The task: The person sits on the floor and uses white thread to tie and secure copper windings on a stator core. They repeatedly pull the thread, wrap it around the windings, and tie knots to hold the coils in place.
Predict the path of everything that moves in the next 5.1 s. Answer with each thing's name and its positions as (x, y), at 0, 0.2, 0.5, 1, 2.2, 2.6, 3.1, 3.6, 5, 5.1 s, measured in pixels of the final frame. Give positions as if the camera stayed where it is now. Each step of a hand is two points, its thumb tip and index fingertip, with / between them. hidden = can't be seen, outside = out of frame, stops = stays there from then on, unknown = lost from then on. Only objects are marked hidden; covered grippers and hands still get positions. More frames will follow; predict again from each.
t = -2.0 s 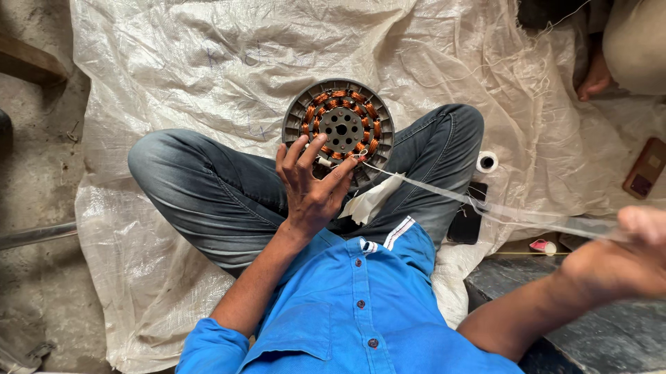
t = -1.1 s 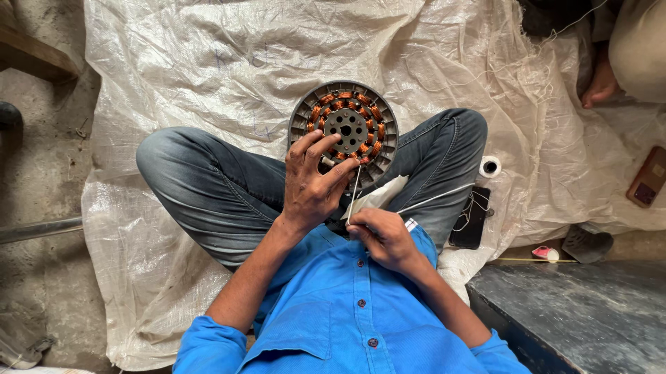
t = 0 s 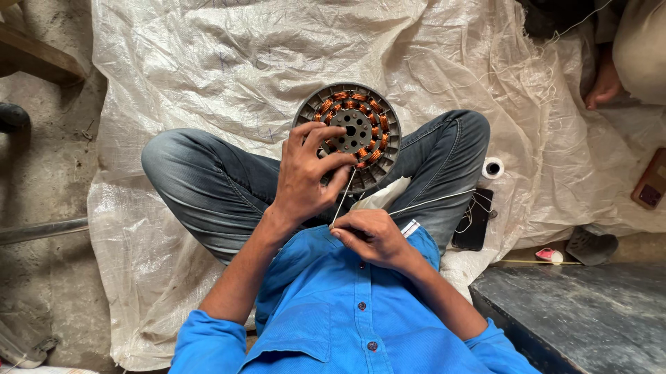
white thread: (335, 220) (332, 219) (333, 218) (336, 223) (352, 210) (298, 165) (297, 181) (250, 170) (237, 163) (240, 166)
left hand: (346, 173)/(350, 164) (360, 168)/(355, 160) (360, 165)/(356, 158) (339, 176)/(354, 164) (346, 261)/(348, 219) (188, 147)/(181, 140) (240, 167)/(241, 164) (360, 225)/(358, 195) (362, 246)/(362, 199) (364, 217)/(365, 201)
right hand: (333, 235)/(332, 229) (333, 235)/(330, 227) (334, 235)/(330, 227) (337, 239)/(336, 232) (355, 249)/(360, 238) (445, 167)/(450, 164) (395, 192)/(399, 184) (369, 212)/(371, 200) (367, 218)/(368, 207) (369, 218)/(371, 203)

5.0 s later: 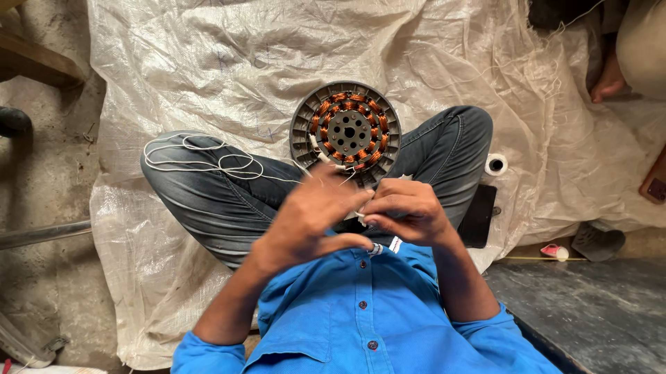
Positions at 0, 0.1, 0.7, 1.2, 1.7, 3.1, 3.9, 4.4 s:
left hand: (362, 247)/(361, 199) (364, 217)/(364, 201) (299, 253)/(300, 257) (288, 209)/(298, 204) (366, 234)/(365, 223) (354, 180)/(349, 177) (338, 172)/(338, 165) (343, 175)/(342, 169)
right hand: (367, 218)/(368, 207) (369, 218)/(370, 203) (411, 177)/(404, 167) (381, 224)/(379, 213) (389, 233)/(386, 226) (380, 187)/(389, 181) (379, 148)/(383, 147) (372, 139)/(380, 138)

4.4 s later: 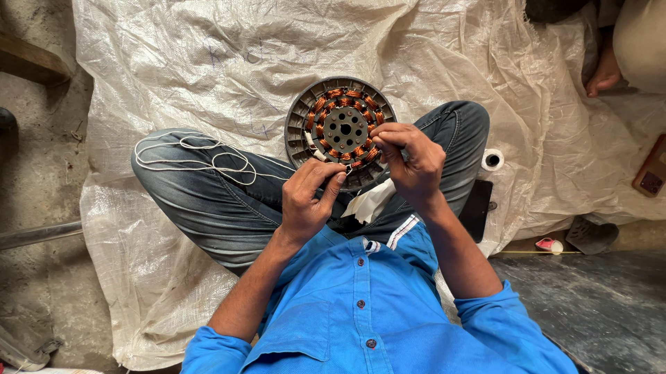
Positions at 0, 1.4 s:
left hand: (344, 174)/(343, 168) (358, 199)/(359, 189)
right hand: (374, 138)/(383, 137) (356, 229)/(359, 205)

